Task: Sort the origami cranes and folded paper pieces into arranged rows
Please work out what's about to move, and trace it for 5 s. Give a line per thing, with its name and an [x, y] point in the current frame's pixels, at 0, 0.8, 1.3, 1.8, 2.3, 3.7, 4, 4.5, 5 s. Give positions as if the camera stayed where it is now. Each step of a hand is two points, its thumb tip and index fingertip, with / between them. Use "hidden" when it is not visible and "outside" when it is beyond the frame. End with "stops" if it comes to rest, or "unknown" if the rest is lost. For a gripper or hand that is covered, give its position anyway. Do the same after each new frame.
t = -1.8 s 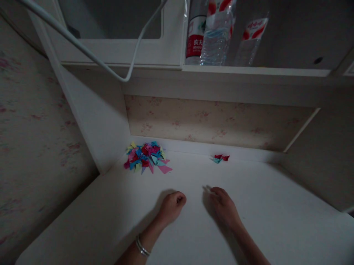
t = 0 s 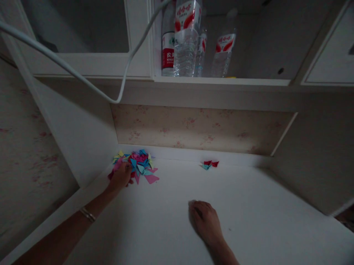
blue folded paper piece: hidden [186, 211] [186, 210] [185, 209] [185, 207] [185, 205] stops
left hand: [131, 167]/[132, 167] [181, 207]/[182, 207] [181, 209]/[180, 211] [180, 206]/[179, 211] [179, 205]/[179, 205] [180, 206]/[180, 207] stops

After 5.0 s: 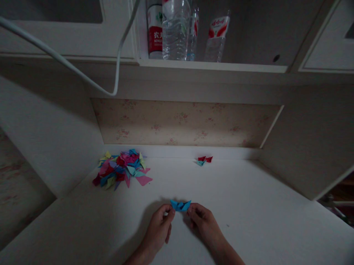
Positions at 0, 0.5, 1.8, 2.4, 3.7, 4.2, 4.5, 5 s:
blue folded paper piece: [180, 206] [180, 206] [181, 207] [181, 195] [204, 166] stops
left hand: [176, 208]/[176, 212] [175, 208]/[176, 211] [175, 206]/[175, 206] [175, 192]/[175, 194] [200, 165]/[201, 165] [196, 173]/[195, 170] [174, 199]/[175, 199] [163, 218]/[165, 218]

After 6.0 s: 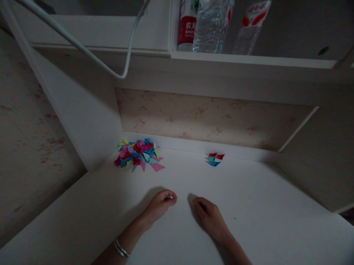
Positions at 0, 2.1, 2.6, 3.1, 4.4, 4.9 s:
pale turquoise origami crane: [149, 158] hidden [154, 158] [182, 188] [176, 195] [179, 190]

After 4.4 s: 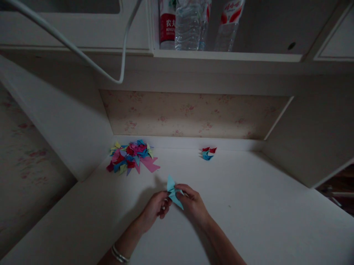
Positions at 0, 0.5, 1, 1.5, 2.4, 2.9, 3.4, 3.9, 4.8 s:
pale turquoise origami crane: [174, 193] [176, 188] [176, 189] [175, 191] [175, 191] [175, 186] stops
left hand: [168, 192]/[170, 201] [171, 191]/[170, 197] [174, 193]/[175, 194] [174, 193]/[177, 192] [174, 193]/[177, 195] [172, 191]/[173, 193] stops
right hand: [177, 193]/[175, 187] [178, 191]/[176, 192] [179, 190]/[177, 192] [176, 195]/[175, 195] [177, 193]/[175, 190] [180, 190]/[176, 188] [180, 189]/[177, 191] stops

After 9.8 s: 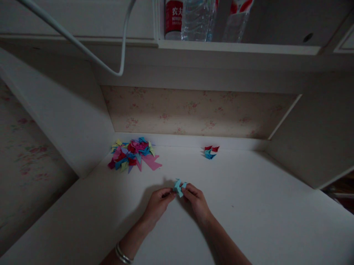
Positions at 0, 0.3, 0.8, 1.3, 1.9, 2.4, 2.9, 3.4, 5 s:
pale turquoise origami crane: [179, 188] [179, 188] [179, 188] [179, 188] [179, 188] [201, 174] [213, 165] stops
right hand: [182, 188]/[181, 194] [182, 189]/[180, 194] [182, 189]/[180, 193] [182, 189]/[180, 194] [182, 188]/[181, 194] [205, 174]/[202, 173] [219, 166]/[215, 164] [219, 165]/[215, 163] unknown

